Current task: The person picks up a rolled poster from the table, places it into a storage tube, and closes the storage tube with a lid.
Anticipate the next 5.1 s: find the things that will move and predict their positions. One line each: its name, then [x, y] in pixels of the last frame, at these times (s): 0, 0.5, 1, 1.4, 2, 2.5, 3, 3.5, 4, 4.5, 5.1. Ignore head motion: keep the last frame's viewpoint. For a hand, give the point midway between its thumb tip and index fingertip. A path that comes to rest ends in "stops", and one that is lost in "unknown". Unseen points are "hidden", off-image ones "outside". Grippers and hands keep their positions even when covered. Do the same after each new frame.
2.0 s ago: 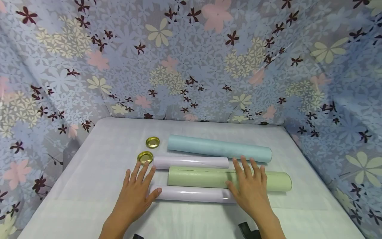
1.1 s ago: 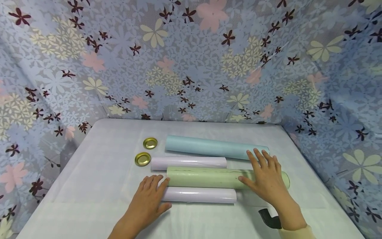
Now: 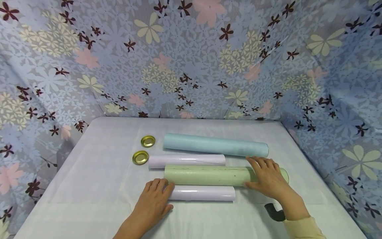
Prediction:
rolled white poster: [190, 193] [190, 193] [190, 193] [190, 192] [191, 197] [191, 196] [191, 202] [191, 203] [189, 203] [186, 203] [181, 203]
left hand: [178, 194] [178, 194] [178, 195] [178, 195] [179, 198] [180, 197] [181, 198] [180, 200] [177, 200] [174, 200] [169, 199]

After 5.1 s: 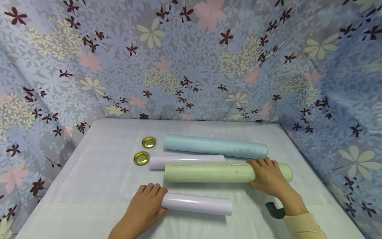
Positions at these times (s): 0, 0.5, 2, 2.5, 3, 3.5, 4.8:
rolled white poster: [182, 202] [176, 200] [149, 181] [137, 178] [127, 176] [119, 172] [118, 160]
light green storage tube: [229, 173] [229, 168] [239, 160] [242, 158] stops
left hand: [171, 199] [166, 198] [141, 182] [129, 180] [120, 176] [113, 173] [115, 162]
right hand: [252, 172] [253, 168] [263, 162] [266, 160] [268, 159] stops

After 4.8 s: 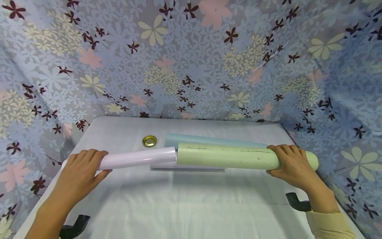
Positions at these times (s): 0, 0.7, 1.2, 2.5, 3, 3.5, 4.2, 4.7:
rolled white poster: [119, 160] [123, 160] [132, 160] [155, 159] [154, 159] [154, 159] [154, 160] [148, 160]
light green storage tube: [248, 158] [245, 158] [241, 158] [235, 158] [233, 158] [230, 159] stops
left hand: [117, 162] [119, 162] [127, 162] [148, 159] [154, 159] [160, 160] [163, 160] [154, 159]
right hand: [272, 159] [269, 159] [265, 159] [260, 159] [259, 159] [256, 159] stops

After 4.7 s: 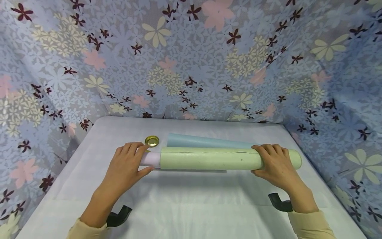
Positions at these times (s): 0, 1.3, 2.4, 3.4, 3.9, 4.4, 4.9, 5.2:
left hand: [156, 159] [137, 155] [135, 157] [146, 156] [153, 157] [159, 158] [164, 159] [165, 159]

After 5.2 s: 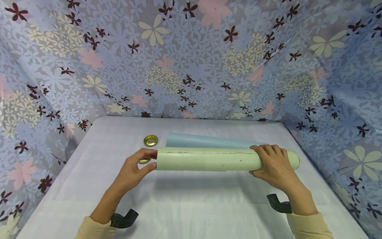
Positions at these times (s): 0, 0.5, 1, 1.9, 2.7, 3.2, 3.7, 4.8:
gold metal lid: [143, 160] [143, 160] [143, 160] [143, 160] [145, 155] [145, 155] [140, 157] [125, 157]
left hand: [164, 158] [165, 159] [160, 156] [150, 155] [152, 156] [152, 156] [150, 156] [144, 147]

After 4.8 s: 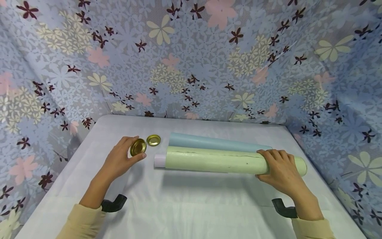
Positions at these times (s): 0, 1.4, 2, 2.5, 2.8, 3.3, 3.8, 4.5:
gold metal lid: [138, 147] [154, 156] [160, 159] [160, 159] [160, 160] [162, 160] [164, 160] hidden
left hand: [148, 146] [161, 155] [166, 157] [166, 157] [165, 158] [167, 158] [171, 158] [171, 157]

